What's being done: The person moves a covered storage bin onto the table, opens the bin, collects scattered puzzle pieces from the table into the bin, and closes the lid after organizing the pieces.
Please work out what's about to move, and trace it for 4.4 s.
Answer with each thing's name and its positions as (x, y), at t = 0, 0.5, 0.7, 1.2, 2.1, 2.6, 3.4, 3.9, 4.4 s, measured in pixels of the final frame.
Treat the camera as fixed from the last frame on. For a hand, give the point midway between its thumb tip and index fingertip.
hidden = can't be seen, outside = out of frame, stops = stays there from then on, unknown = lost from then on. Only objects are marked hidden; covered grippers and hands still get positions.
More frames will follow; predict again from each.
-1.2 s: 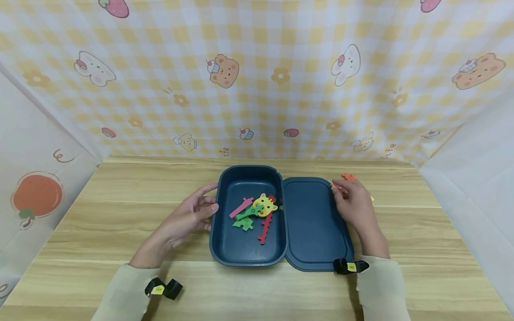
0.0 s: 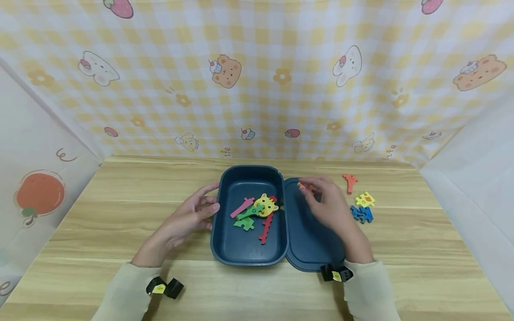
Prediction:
light pink puzzle piece: (304, 187) (285, 194) (282, 195) (274, 202) (271, 237) stops
right hand: (298, 186) (280, 193) (275, 196) (265, 202) (264, 202) (290, 187) (328, 174) (340, 171) (344, 175)

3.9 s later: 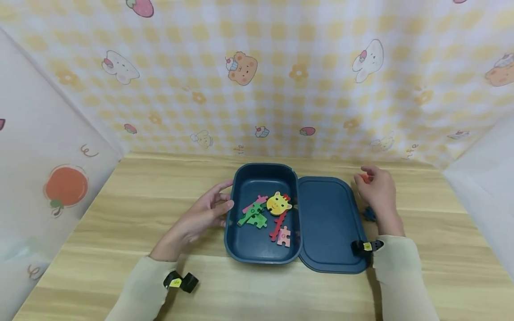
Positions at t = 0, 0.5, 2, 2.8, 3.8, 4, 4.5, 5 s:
orange puzzle piece: (366, 178) (366, 178) (363, 173) (335, 179) (307, 183) (303, 184) (298, 185) (291, 188)
right hand: (357, 171) (361, 175) (362, 172) (334, 177) (305, 182) (301, 183) (297, 184) (287, 187)

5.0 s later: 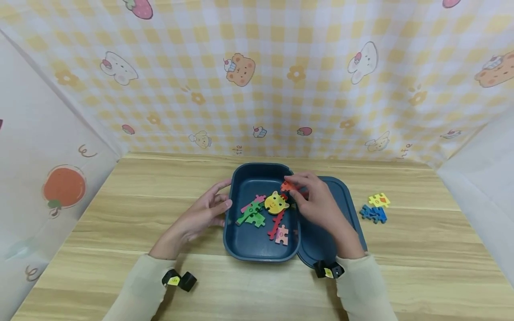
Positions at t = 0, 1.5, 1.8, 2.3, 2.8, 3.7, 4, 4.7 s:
orange puzzle piece: (288, 187) (271, 205) stops
dark blue puzzle piece: (368, 213) (368, 213) (368, 213) (368, 213) (368, 213) (367, 210) (368, 210) (369, 201)
right hand: (285, 186) (270, 190) (284, 189) (322, 192) (352, 197) (359, 210) (361, 209) (362, 198)

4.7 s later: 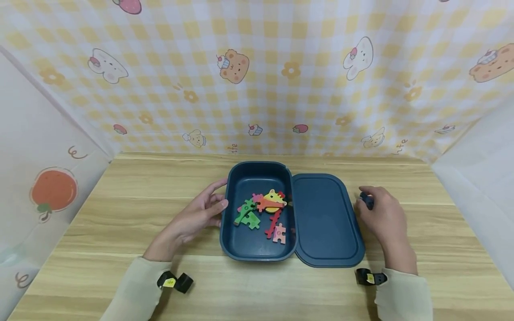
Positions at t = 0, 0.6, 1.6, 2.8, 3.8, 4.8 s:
dark blue puzzle piece: (366, 199) (359, 194) (343, 191) (295, 189) (268, 194) (262, 184)
right hand: (358, 195) (353, 191) (329, 184) (285, 186) (262, 196) (285, 182)

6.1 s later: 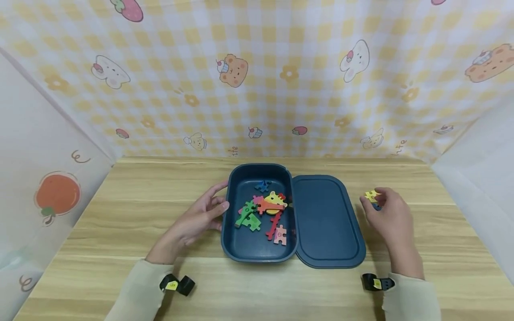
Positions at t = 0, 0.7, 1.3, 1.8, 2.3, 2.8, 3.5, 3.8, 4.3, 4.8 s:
narrow blue puzzle piece: (377, 207) (377, 209) (380, 207) (376, 201) (358, 194) (343, 188) (312, 183) (302, 184) (290, 186) (282, 191)
right hand: (368, 195) (378, 206) (380, 206) (373, 198) (354, 191) (336, 185) (305, 180) (294, 181) (280, 184) (271, 191)

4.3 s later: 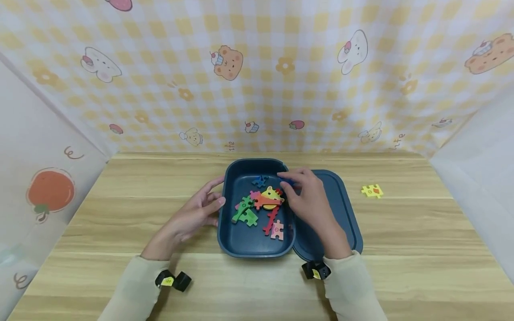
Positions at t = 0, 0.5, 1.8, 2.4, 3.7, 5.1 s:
narrow blue puzzle piece: (287, 182) (279, 187) (270, 181) stops
right hand: (277, 180) (267, 187) (267, 190) (327, 174) (362, 190) (363, 184)

